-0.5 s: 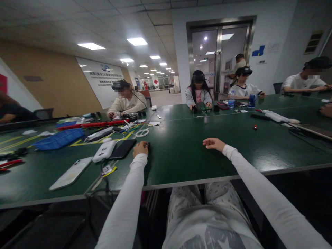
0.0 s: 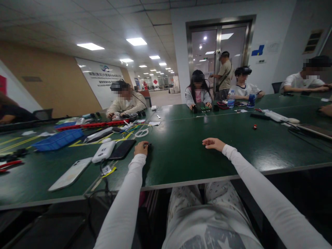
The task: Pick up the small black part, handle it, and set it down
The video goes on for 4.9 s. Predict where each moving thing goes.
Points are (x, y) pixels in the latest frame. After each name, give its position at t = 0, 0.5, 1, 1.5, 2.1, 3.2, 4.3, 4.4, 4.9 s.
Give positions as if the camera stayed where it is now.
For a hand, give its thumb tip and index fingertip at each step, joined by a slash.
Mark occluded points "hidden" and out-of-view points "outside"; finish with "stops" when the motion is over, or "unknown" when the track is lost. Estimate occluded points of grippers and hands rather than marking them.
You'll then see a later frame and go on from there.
small black part: (149, 146) (150, 146) (174, 144) (207, 145) (207, 144) (204, 143) (206, 144) (206, 144) (159, 143)

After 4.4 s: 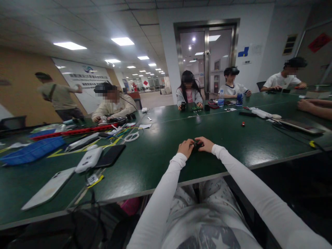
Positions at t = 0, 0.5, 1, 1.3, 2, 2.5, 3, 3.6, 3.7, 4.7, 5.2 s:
small black part: (198, 145) (150, 147) (133, 153) (133, 155) (133, 153) (134, 153) (135, 153) (136, 153) (136, 153) (146, 152) (198, 145)
left hand: (193, 146)/(194, 143) (150, 147)/(149, 146) (131, 151)/(129, 149) (127, 151)/(126, 151) (131, 152)/(130, 150) (131, 152)/(130, 151) (133, 152)/(131, 151) (134, 152)/(132, 151) (134, 152)/(132, 152) (146, 152)/(146, 150) (193, 146)/(193, 143)

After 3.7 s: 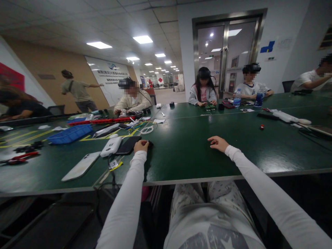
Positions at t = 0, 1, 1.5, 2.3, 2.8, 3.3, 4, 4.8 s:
small black part: (150, 144) (159, 143) (210, 142) stops
left hand: (148, 143)/(147, 142) (159, 144)/(159, 142) (205, 143)/(205, 140) (205, 142)/(205, 139) (206, 142)/(205, 139) (206, 141)/(205, 138) (204, 137)/(203, 134) (205, 142)/(206, 139)

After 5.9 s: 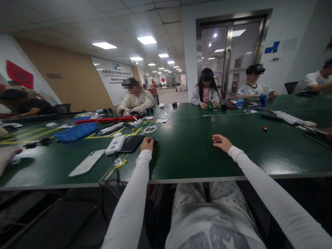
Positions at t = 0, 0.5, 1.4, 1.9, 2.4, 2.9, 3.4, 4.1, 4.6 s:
small black part: (155, 142) (155, 142) (155, 143) (155, 142) (156, 143) (157, 143) (194, 140) (213, 143) (213, 143)
left hand: (152, 140)/(151, 139) (152, 141)/(150, 140) (153, 141)/(151, 140) (153, 141)/(151, 140) (154, 142)/(152, 141) (156, 141)/(155, 141) (194, 142)/(195, 140) (209, 144)/(209, 141) (209, 144)/(209, 141)

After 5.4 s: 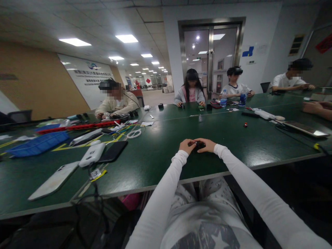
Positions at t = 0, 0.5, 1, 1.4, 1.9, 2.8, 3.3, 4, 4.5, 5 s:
small black part: (200, 145) (199, 145) (199, 145) (195, 144) (169, 144) (139, 150) stops
left hand: (195, 145)/(195, 143) (184, 136)/(183, 136) (171, 137)/(173, 137) (194, 143)/(193, 141) (167, 143)/(166, 140) (134, 149)/(132, 148) (137, 149)/(135, 149) stops
right hand: (199, 152)/(195, 140) (199, 152)/(195, 141) (198, 151)/(195, 140) (200, 139)/(201, 135) (203, 139)/(203, 136) (204, 141)/(203, 138) stops

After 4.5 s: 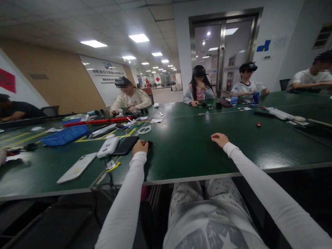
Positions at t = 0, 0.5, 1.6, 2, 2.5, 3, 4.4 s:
small black part: (150, 145) (150, 145) (150, 145) (150, 144) (163, 144) (209, 143) (208, 143)
left hand: (148, 143)/(145, 143) (148, 143)/(146, 143) (149, 143)/(147, 143) (149, 143)/(147, 143) (162, 143)/(161, 142) (204, 143)/(205, 141) (192, 132)/(192, 132)
right hand: (212, 139)/(211, 137) (212, 139)/(211, 138) (212, 140)/(211, 138) (212, 140)/(211, 138) (210, 141)/(209, 139) (208, 150)/(204, 137) (208, 150)/(205, 138)

